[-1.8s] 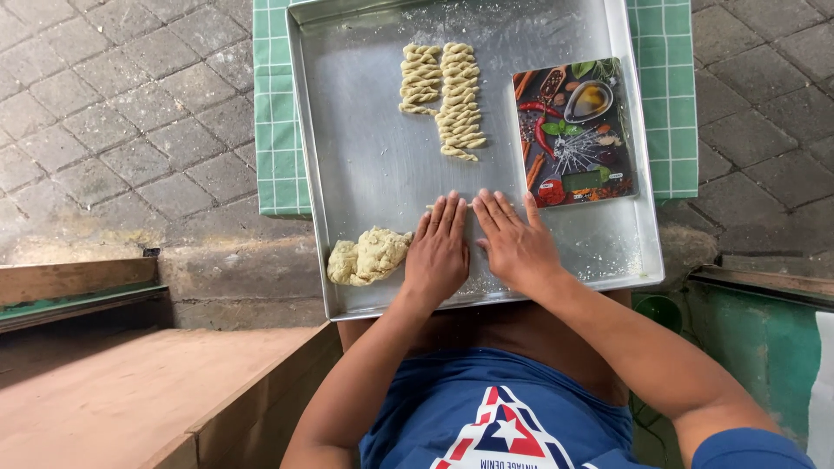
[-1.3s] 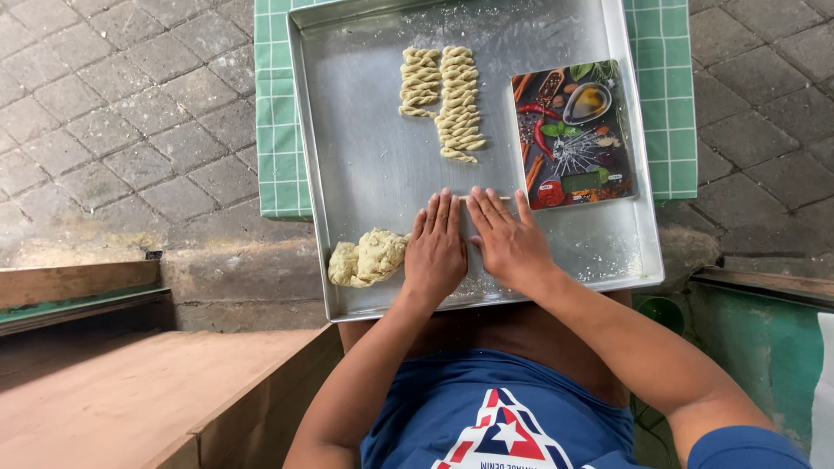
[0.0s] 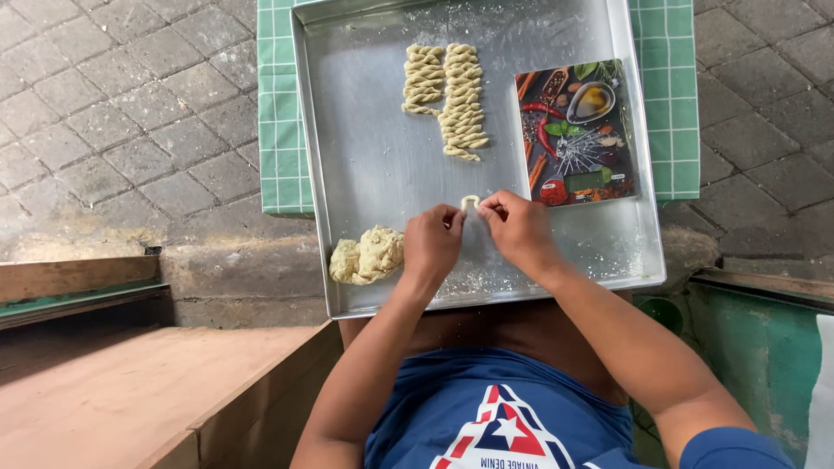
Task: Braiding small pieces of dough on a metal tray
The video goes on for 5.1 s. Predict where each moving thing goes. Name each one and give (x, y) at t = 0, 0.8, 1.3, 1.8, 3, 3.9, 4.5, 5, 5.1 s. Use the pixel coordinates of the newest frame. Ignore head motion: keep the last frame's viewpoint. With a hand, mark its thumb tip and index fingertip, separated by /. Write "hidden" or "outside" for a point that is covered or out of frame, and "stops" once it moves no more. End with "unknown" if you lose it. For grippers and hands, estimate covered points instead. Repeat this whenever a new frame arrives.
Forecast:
thin dough strand for twisting: (470, 199) (482, 232) (484, 241) (495, 243) (491, 244) (492, 249) (487, 246) (447, 161) (433, 139)
left hand: (460, 213)/(461, 218) (473, 228)/(468, 226) (490, 246)/(486, 237) (484, 248)/(484, 242) (482, 252)/(481, 240) (479, 248)/(477, 243) (474, 248)/(475, 243) (435, 163)/(436, 163) (421, 140)/(422, 140)
right hand: (478, 210)/(481, 209) (485, 241)/(485, 235) (499, 239)/(500, 234) (505, 237)/(502, 233) (502, 246)/(503, 236) (493, 253)/(495, 240) (495, 238)/(498, 249) (455, 161)/(458, 160) (442, 137)/(444, 136)

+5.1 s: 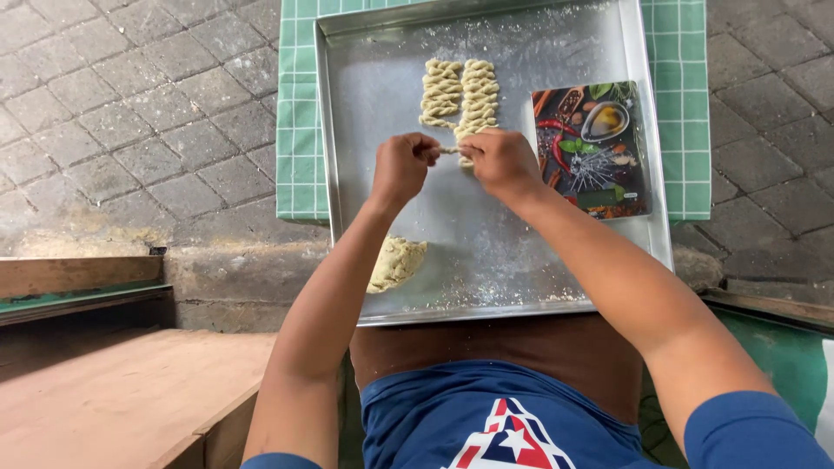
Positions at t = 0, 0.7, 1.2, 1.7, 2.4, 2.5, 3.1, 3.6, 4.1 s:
thin dough strand for twisting: (450, 150) (438, 125) stops
large lump of dough: (392, 263) (392, 263) (392, 263) (392, 263) (354, 270) (353, 270) (372, 264) stops
left hand: (437, 151)/(439, 151) (421, 128)/(423, 128) (416, 147)/(409, 129) (422, 223)/(408, 210) (415, 226)/(411, 221) (415, 226)/(411, 221) (424, 263)/(409, 238) (411, 249)/(403, 249) (411, 250)/(405, 249)
right hand: (459, 149)/(462, 148) (456, 122)/(454, 123) (488, 161)/(482, 143) (435, 161)/(453, 127) (431, 147)/(453, 120) (430, 152)/(453, 122) (443, 289)/(447, 247) (431, 272)/(429, 250) (417, 257)/(417, 248)

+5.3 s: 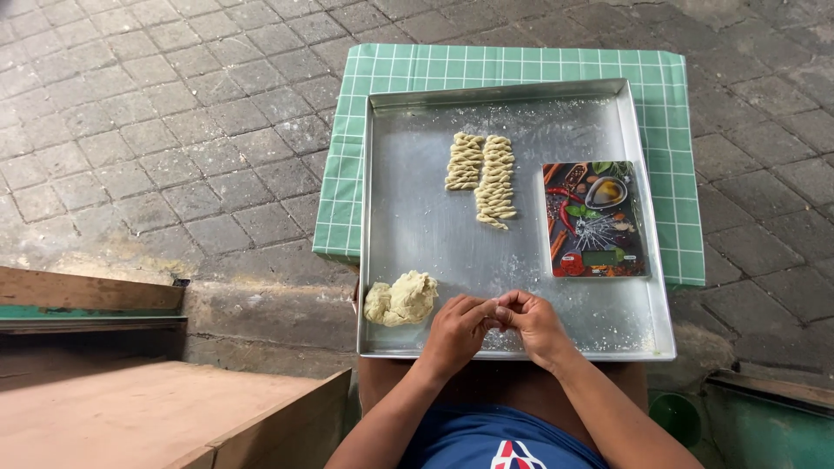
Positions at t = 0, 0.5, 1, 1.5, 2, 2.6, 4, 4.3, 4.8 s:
small dough piece: (495, 313) (486, 306) (491, 311) (593, 228) (597, 228) (611, 226) (681, 245) (683, 245) (500, 311)
left hand: (499, 318)/(498, 309) (486, 305)/(489, 302) (496, 310)/(494, 305) (504, 318)/(497, 298) stops
right hand: (492, 308)/(498, 304) (490, 304)/(487, 302) (486, 307)/(485, 301) (591, 229)/(598, 224) (667, 239)/(671, 227) (613, 227)/(617, 221) (629, 256)/(680, 233) (641, 247)/(675, 229) (493, 308)/(491, 313)

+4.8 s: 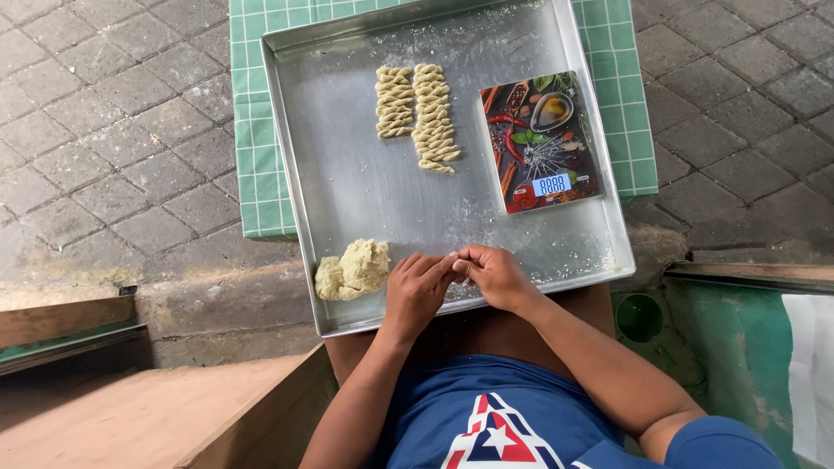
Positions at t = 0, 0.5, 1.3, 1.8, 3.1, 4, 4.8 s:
small dough piece: (457, 266) (455, 264) (461, 268) (542, 149) (566, 151) (458, 267) (454, 276)
right hand: (451, 262)/(451, 266) (451, 267)/(448, 264) (448, 270)/(446, 275) (538, 156)/(546, 142) (450, 283)/(450, 273) (457, 256)/(455, 258) (453, 264)/(446, 279)

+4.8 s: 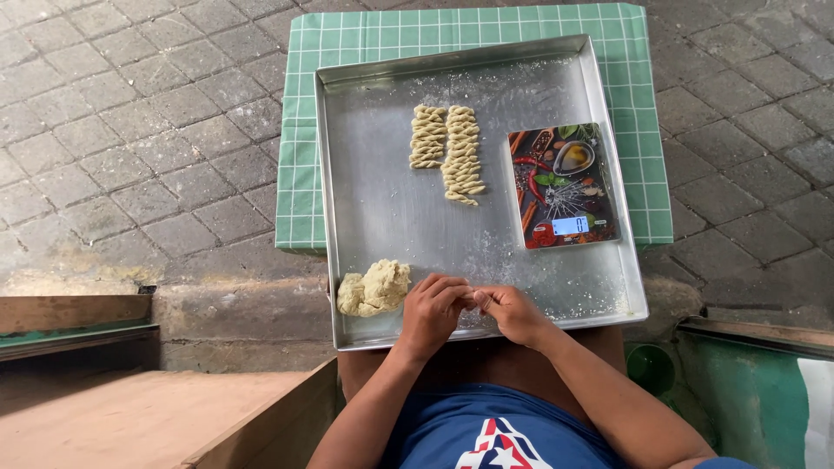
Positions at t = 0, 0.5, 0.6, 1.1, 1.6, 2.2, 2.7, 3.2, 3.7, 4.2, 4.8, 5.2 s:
right hand: (471, 291)/(463, 305) (471, 292)/(470, 308) (469, 290)/(467, 303) (462, 289)/(459, 298) (467, 291)/(467, 301) (473, 289)/(476, 302) (459, 299)/(460, 290) (462, 291)/(463, 303) (468, 288)/(466, 306) (467, 286)/(467, 305) (466, 291)/(465, 306) (459, 295)/(458, 286)

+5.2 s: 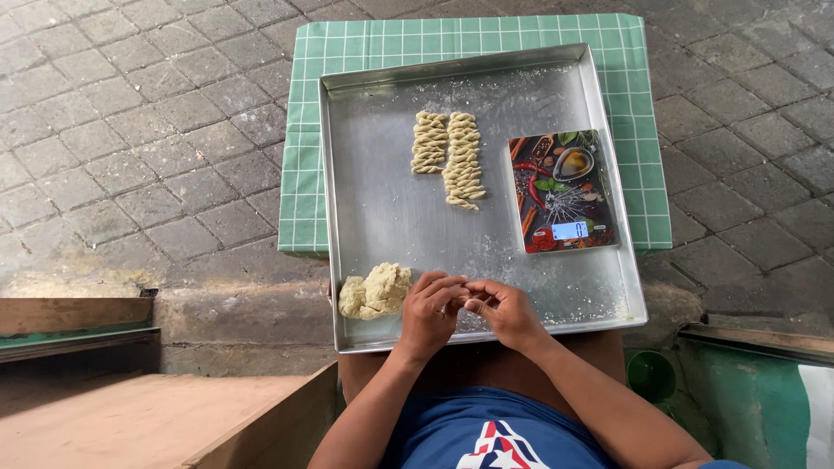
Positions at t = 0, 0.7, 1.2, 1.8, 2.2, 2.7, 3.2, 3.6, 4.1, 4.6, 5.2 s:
small dough piece: (467, 298) (470, 298) (469, 299) (475, 299) (471, 299) hidden hidden hidden hidden (467, 258) hidden
left hand: (468, 292)/(469, 293) (471, 293)/(474, 293) (475, 296)/(473, 294) (476, 300)/(475, 292) (470, 294)/(468, 300) (453, 283)/(456, 268) (441, 272)/(443, 255) (375, 197)/(339, 177) (367, 201)/(321, 164) (359, 198)/(321, 164) (358, 196)/(322, 164)
right hand: (459, 297)/(458, 289) (465, 295)/(463, 303) (467, 294)/(462, 299) (473, 287)/(467, 295) (461, 296)/(460, 295) (465, 279)/(464, 250) (433, 270)/(429, 232) (441, 276)/(436, 239) (417, 257)/(411, 227) (482, 192)/(458, 220) (470, 263)/(465, 262)

